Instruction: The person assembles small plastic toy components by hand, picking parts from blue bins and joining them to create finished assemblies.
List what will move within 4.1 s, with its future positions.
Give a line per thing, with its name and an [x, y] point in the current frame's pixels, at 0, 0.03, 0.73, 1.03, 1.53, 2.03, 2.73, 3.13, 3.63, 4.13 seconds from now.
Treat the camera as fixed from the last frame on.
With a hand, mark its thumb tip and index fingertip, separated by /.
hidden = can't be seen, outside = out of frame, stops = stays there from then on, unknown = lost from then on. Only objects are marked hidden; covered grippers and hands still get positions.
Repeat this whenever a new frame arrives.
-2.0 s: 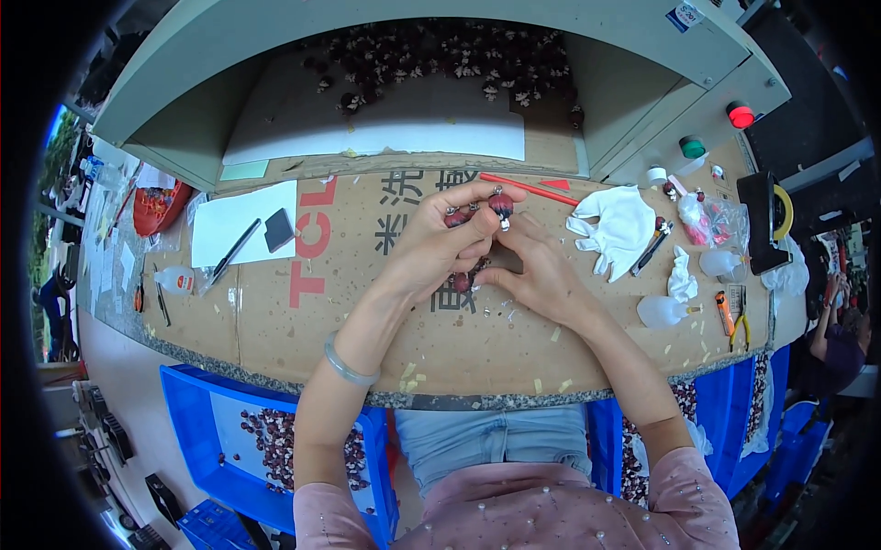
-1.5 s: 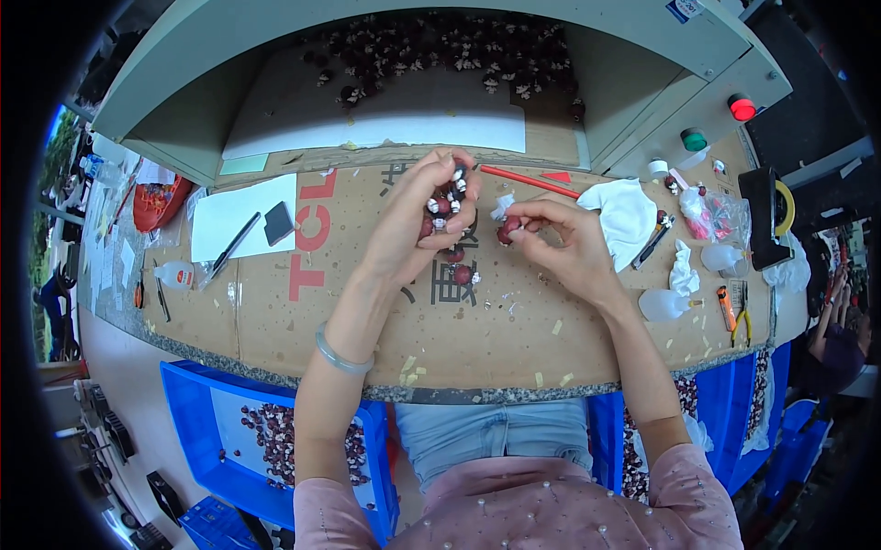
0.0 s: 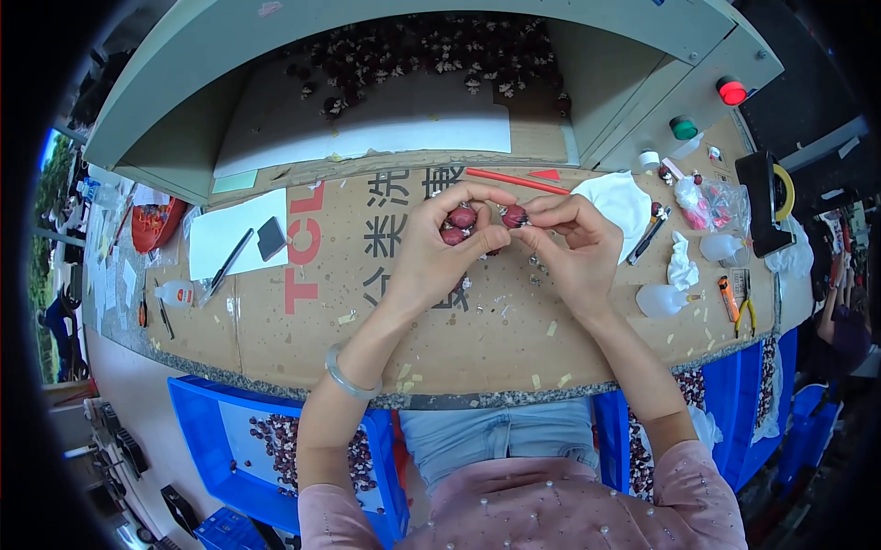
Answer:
bunch of maroon and white figurines: [458, 225] [457, 226] [415, 209] [438, 215] [457, 232] [461, 238] [473, 262] [472, 264] [476, 268] [475, 261]
maroon and white figurine: [513, 216] [512, 216] [428, 174] hidden hidden hidden hidden hidden hidden hidden
maroon and white figurine: hidden hidden [491, 249] [511, 224] [512, 228] [500, 219] [502, 221] [501, 222] [508, 227] [520, 222]
left hand: [509, 233]/[510, 208] [509, 234]/[510, 207] [413, 165]/[436, 159] [473, 215]/[476, 213] [500, 234]/[496, 238] [490, 212]/[491, 236] [489, 213]/[502, 254] [485, 211]/[501, 255] [491, 221]/[503, 260] [491, 212]/[504, 252]
right hand: [517, 233]/[533, 218] [518, 233]/[532, 220] [500, 270]/[497, 234] [508, 245]/[518, 216] [525, 233]/[521, 216] [538, 221]/[538, 177] [537, 213]/[529, 195] [516, 235]/[500, 196] [519, 231]/[505, 208] [528, 228]/[509, 212]

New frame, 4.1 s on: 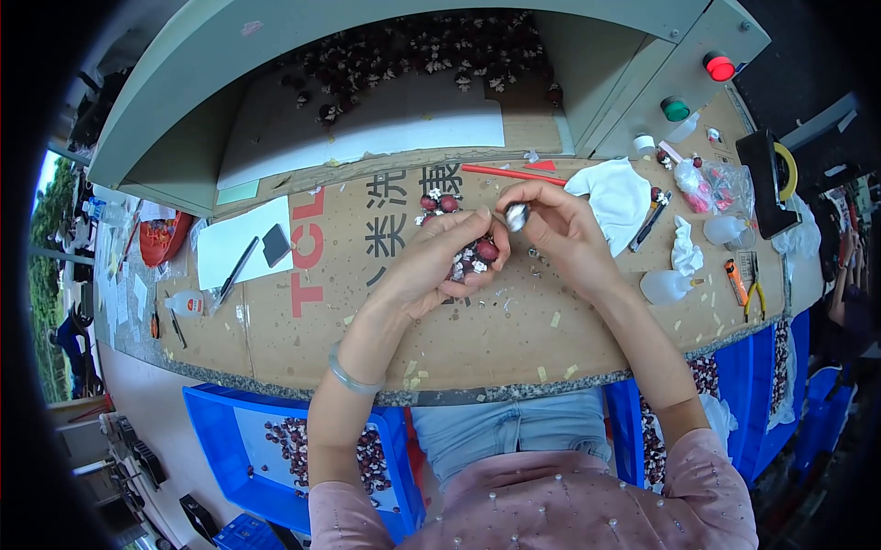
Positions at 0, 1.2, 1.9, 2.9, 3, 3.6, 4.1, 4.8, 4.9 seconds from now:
bunch of maroon and white figurines: [474, 257] [363, 178] [483, 237] [464, 232] [464, 230] [427, 212] [421, 220] [441, 221] [454, 231]
maroon and white figurine: hidden hidden hidden [511, 221] [510, 226] [442, 174] hidden hidden hidden
maroon and white figurine: hidden hidden hidden hidden hidden [467, 241] [500, 218] [514, 214] [510, 219]
left hand: [486, 208]/[502, 247] [339, 157]/[362, 147] [487, 205]/[503, 206] [509, 230]/[507, 222] [507, 233]/[506, 217] [432, 180]/[452, 170] [423, 175]/[435, 198] [488, 217]/[486, 209] [499, 227]/[501, 210]
right hand: [524, 222]/[505, 207] [433, 302]/[431, 282] [538, 211]/[541, 173] [510, 235]/[525, 190] [508, 244]/[519, 193] [485, 257]/[478, 224] [504, 230]/[491, 208] [523, 211]/[511, 212] [516, 217]/[511, 217]

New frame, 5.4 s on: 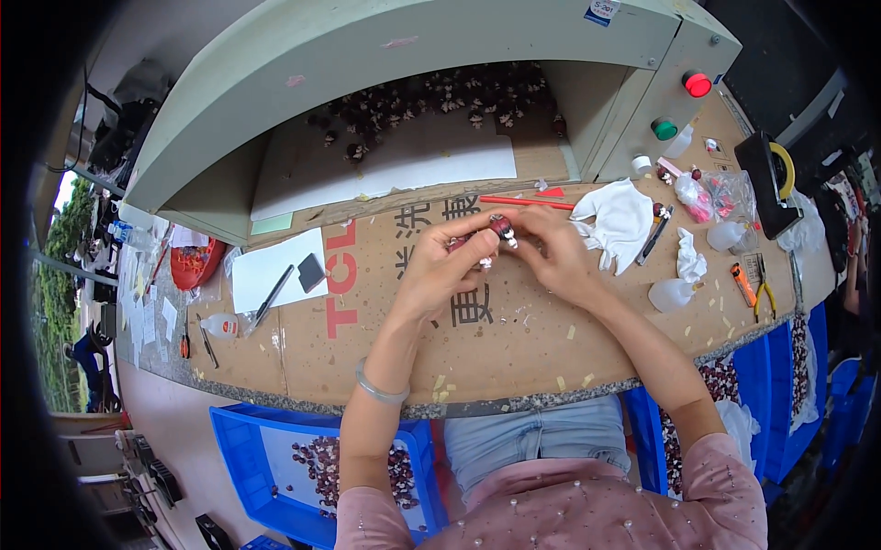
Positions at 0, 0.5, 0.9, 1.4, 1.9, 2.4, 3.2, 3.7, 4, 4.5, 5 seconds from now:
bunch of maroon and white figurines: [468, 247] [428, 229] [454, 242] [474, 262] [477, 277] [407, 231] [434, 247] [462, 257] [461, 254] [470, 254] [272, 357]
maroon and white figurine: hidden [490, 244] [523, 236] [519, 248] [513, 248] [413, 198] hidden hidden hidden hidden hidden
maroon and white figurine: hidden hidden hidden hidden hidden [458, 233] [511, 225] [513, 238] [510, 233] [515, 229] hidden
left hand: [495, 236]/[508, 218] [416, 188]/[437, 182] [496, 238]/[496, 232] [513, 256]/[510, 251] [505, 248]/[515, 258] [398, 195]/[429, 187] [455, 216]/[471, 211] [500, 240]/[505, 244] [501, 236]/[507, 227] [509, 241]/[514, 228] [293, 325]/[302, 304]
right hand: [512, 245]/[506, 227] [499, 261]/[496, 238] [522, 251]/[528, 225] [524, 258]/[509, 230] [523, 251]/[505, 223] [483, 277]/[456, 252] [509, 246]/[519, 214] [517, 254]/[523, 227] [523, 240]/[525, 223] [528, 240]/[533, 221] [513, 251]/[511, 220]

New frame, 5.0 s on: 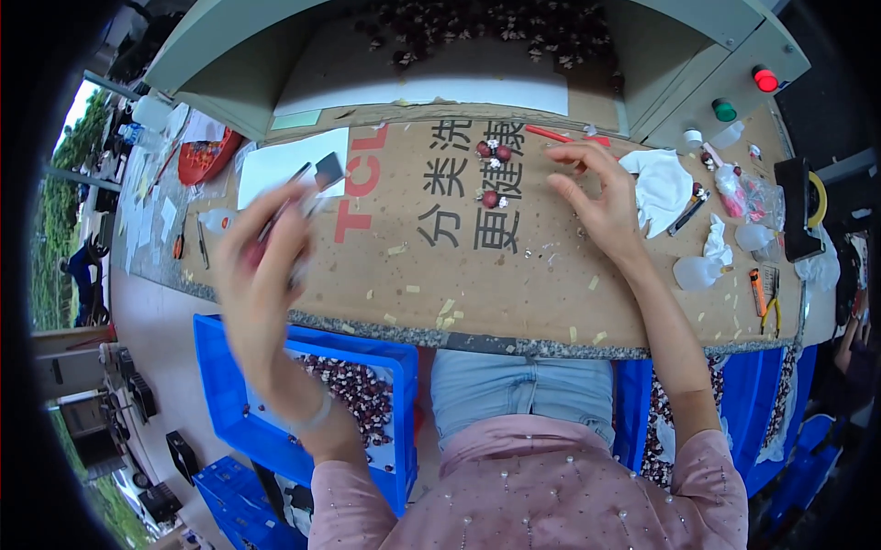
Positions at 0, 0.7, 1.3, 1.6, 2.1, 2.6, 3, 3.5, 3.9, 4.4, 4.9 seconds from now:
maroon and white figurine: [491, 199] [510, 233] [466, 291] [420, 308] [429, 316] [462, 318] [446, 322] [447, 319] stops
maroon and white figurine: [501, 155] [501, 155] [501, 155] [501, 155] [518, 176] [503, 293] [487, 295] [492, 288] stops
left hand: [300, 215]/[314, 195] [369, 361]/[347, 334] [470, 302]/[450, 272] [418, 313]/[411, 293] [425, 311]/[433, 288] [514, 311]/[501, 291] [501, 312]/[477, 300] [499, 307]/[480, 301] [492, 299]/[482, 293] stops
right hand: [551, 183]/[555, 152] [516, 245]/[498, 226] [489, 308]/[464, 265] [492, 173]/[481, 137] [516, 196]/[512, 153] [514, 302]/[494, 255] [499, 299]/[473, 241] [496, 296]/[487, 221] [492, 302]/[494, 211] stops

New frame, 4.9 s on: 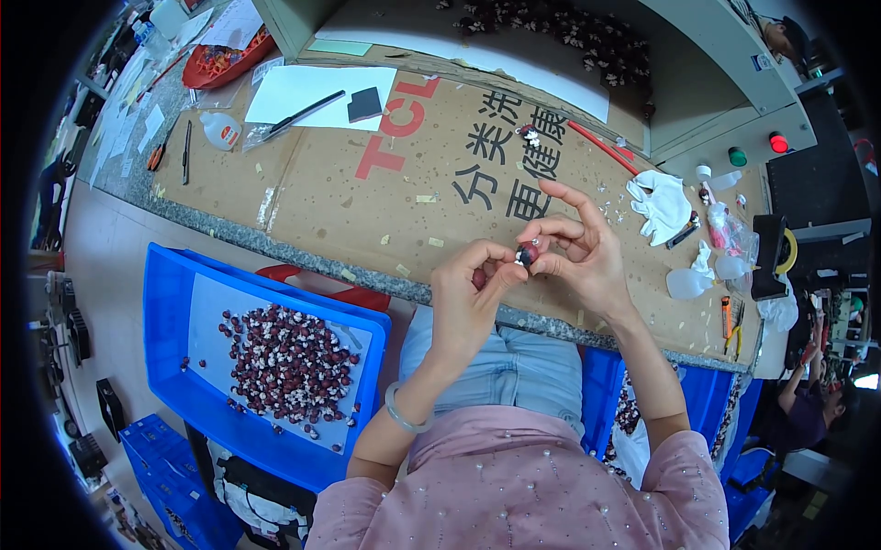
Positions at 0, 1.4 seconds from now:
maroon and white figurine: [526, 253] [490, 245]
maroon and white figurine: [530, 135] [521, 158]
left hand: [525, 266]/[514, 265] [485, 239]/[493, 242]
right hand: [529, 265]/[543, 185] [540, 169]/[543, 144]

